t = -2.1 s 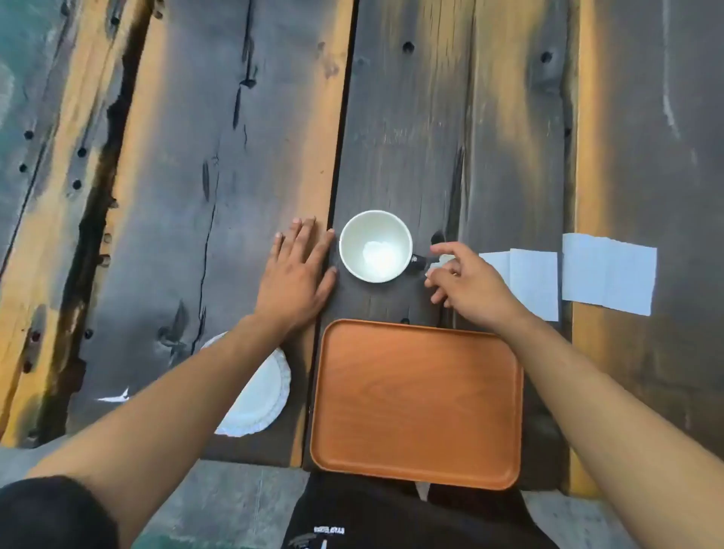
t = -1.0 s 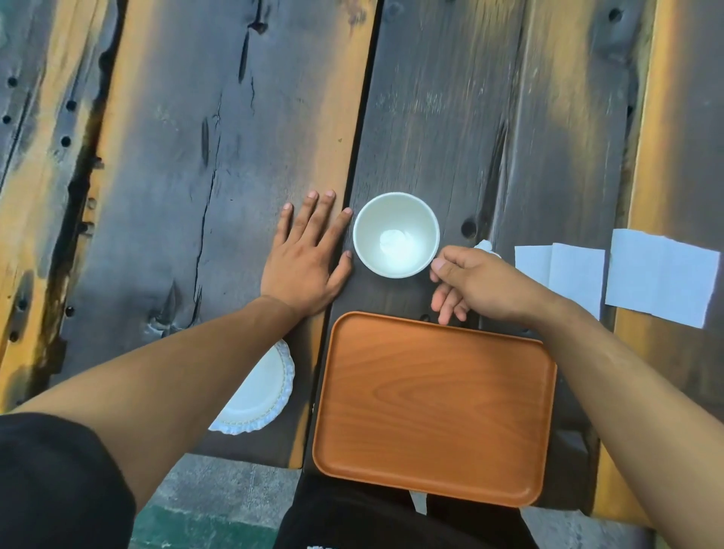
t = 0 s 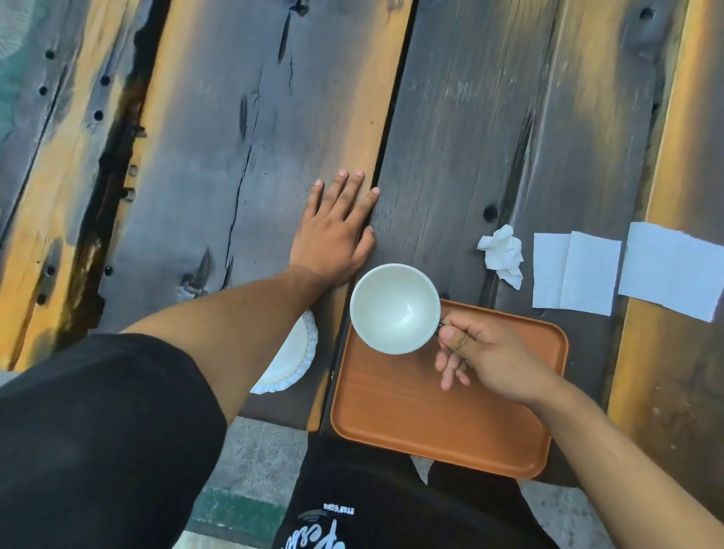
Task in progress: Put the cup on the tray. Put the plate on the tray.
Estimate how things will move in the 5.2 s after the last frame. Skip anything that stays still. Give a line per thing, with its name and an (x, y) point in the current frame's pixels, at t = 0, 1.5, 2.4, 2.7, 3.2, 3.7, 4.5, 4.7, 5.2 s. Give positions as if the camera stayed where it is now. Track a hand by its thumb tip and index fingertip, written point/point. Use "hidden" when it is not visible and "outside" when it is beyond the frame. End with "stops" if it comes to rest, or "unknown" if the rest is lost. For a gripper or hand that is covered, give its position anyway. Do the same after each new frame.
white cup with black handle: (395, 309) (384, 319) stops
white plate with blue patterned rim: (287, 353) (287, 353) (287, 353) (287, 353) (270, 349) (265, 363) (364, 423) (395, 419) (427, 403)
right hand: (441, 328)/(448, 353) (429, 325)/(426, 335) (377, 382)/(369, 379) (323, 365)/(329, 351) (301, 355)/(304, 370) (301, 375)/(302, 385) (401, 433)/(398, 427) (432, 433)/(432, 427) (461, 416)/(468, 417)

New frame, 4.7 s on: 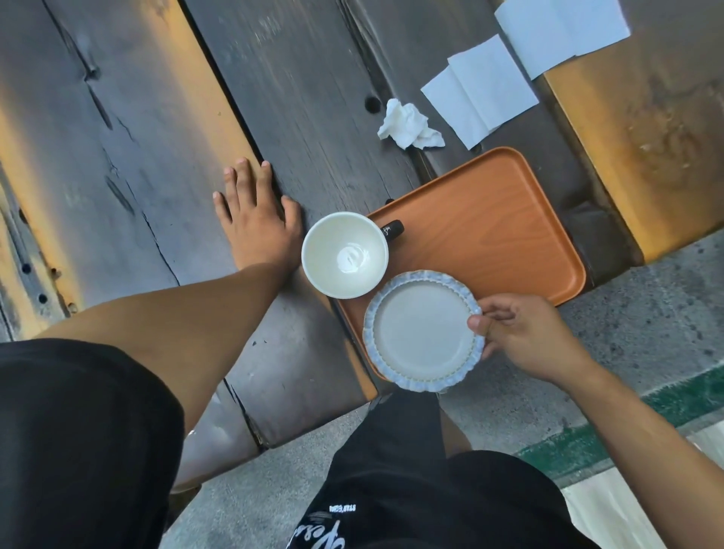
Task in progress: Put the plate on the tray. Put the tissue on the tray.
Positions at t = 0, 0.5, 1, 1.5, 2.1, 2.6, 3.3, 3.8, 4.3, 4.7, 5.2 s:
white plate with blue patterned rim: (423, 331) (437, 296) (431, 302) stops
crumpled white tissue: (408, 126) (408, 126) (408, 126) (408, 126) (408, 126) (403, 121) (422, 160) (430, 209) (433, 218) (435, 224) (435, 224)
right hand: (467, 321)/(463, 315) (480, 286)/(482, 280) (476, 286)/(467, 266) (483, 241)/(474, 245) (436, 145)/(433, 137) (399, 123)/(415, 100) (427, 162)/(431, 150) (431, 210)/(443, 195) (438, 224)/(461, 196) (489, 164)/(493, 156) (466, 114)/(489, 87)

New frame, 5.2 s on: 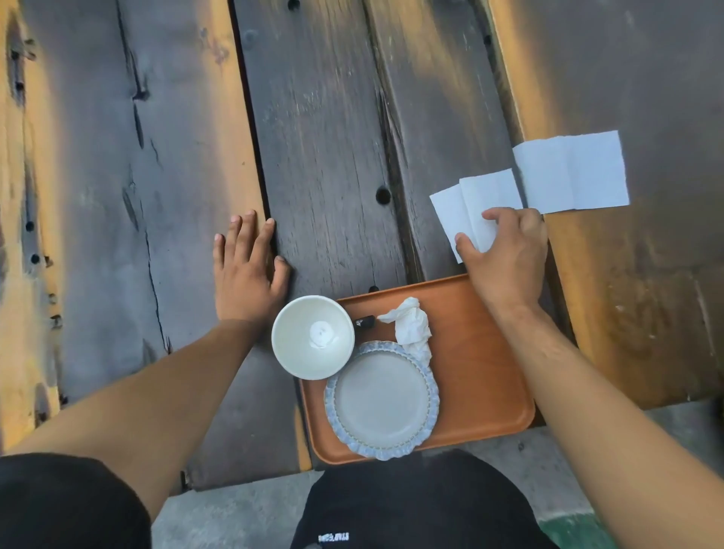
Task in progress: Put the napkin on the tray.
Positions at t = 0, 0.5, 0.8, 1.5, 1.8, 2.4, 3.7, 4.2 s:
white paper napkin: (475, 208) (475, 210) (474, 212) (460, 284) (468, 372) (489, 389) (481, 385) (481, 385)
left hand: (274, 258)/(264, 220) (274, 259)/(264, 221) (273, 259)/(264, 221) (274, 259)/(264, 221) (275, 259)/(264, 221) (274, 259)/(264, 221) (443, 207)/(444, 163) (456, 198)/(458, 151)
right hand: (463, 234)/(490, 215) (484, 229)/(489, 222) (497, 222)/(497, 218) (490, 308)/(486, 296) (506, 397)/(496, 383) (502, 365)/(496, 364) (531, 289)/(530, 275) (574, 189)/(613, 174)

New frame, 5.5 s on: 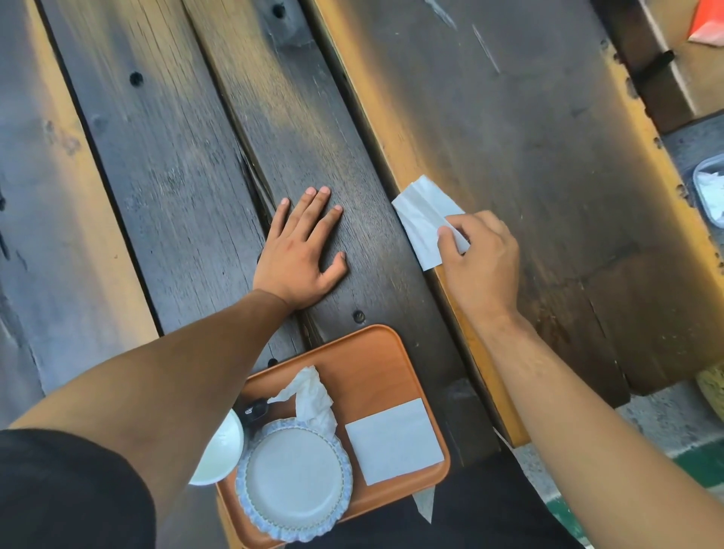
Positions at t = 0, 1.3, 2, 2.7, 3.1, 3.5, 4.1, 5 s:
white paper napkin: (431, 220) (384, 448) (392, 442) stops
left hand: (340, 249)/(332, 202) (340, 248)/(331, 203) (339, 251)/(332, 205) (219, 285)/(215, 249) (159, 404)/(142, 371) (197, 482)/(173, 444) (232, 535)/(219, 499) outside/(229, 522)
right hand: (450, 230)/(447, 230) (388, 427)/(388, 416) (405, 389)/(405, 360) (452, 365)/(435, 326) (458, 384)/(454, 341) (453, 409)/(453, 362) (451, 425)/(453, 381) (406, 417)/(404, 393)

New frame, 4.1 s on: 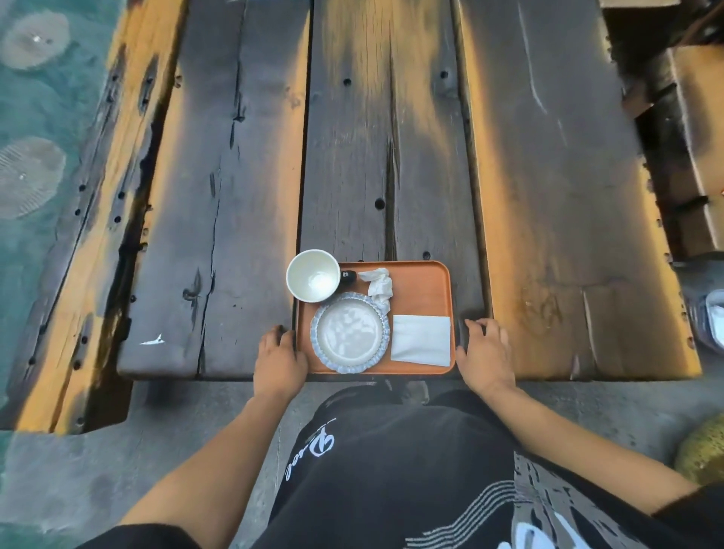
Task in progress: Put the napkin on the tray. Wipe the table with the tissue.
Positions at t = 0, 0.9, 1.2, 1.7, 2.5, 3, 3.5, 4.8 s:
white paper napkin: (421, 340) (421, 340) (416, 339) (415, 342) (470, 329) (553, 324) (556, 313) (569, 299)
left hand: (294, 354)/(290, 335) (296, 370)/(290, 352) (296, 366)/(291, 353) (292, 364)/(289, 352) (430, 290)/(433, 270) (508, 274)/(514, 250) (524, 258)/(533, 230) (520, 254)/(532, 231)
right hand: (462, 348)/(472, 323) (434, 329)/(437, 317) (431, 324)/(436, 317) (431, 325)/(435, 323) (496, 332)/(490, 325) (574, 341)/(573, 328) (580, 322)/(584, 313) (576, 310)/(575, 299)

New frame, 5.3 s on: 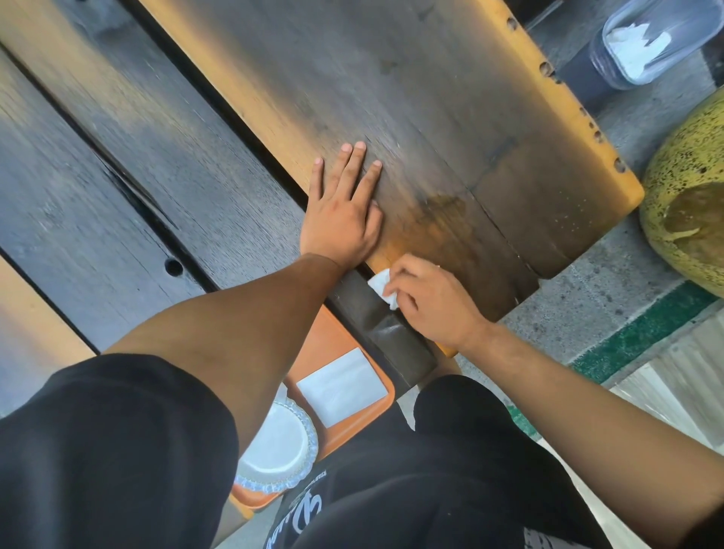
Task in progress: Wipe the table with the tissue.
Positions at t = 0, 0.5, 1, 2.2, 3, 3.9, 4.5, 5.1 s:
white paper napkin: (385, 286) (466, 221) (432, 307) (494, 275) (492, 239) (447, 309) (397, 240) (420, 201)
right hand: (406, 291)/(397, 297) (486, 225)/(468, 221) (442, 307)/(429, 310) (481, 276)/(468, 260) (505, 236)/(502, 227) (450, 311)/(452, 305) (401, 243)/(401, 231) (424, 201)/(425, 192)

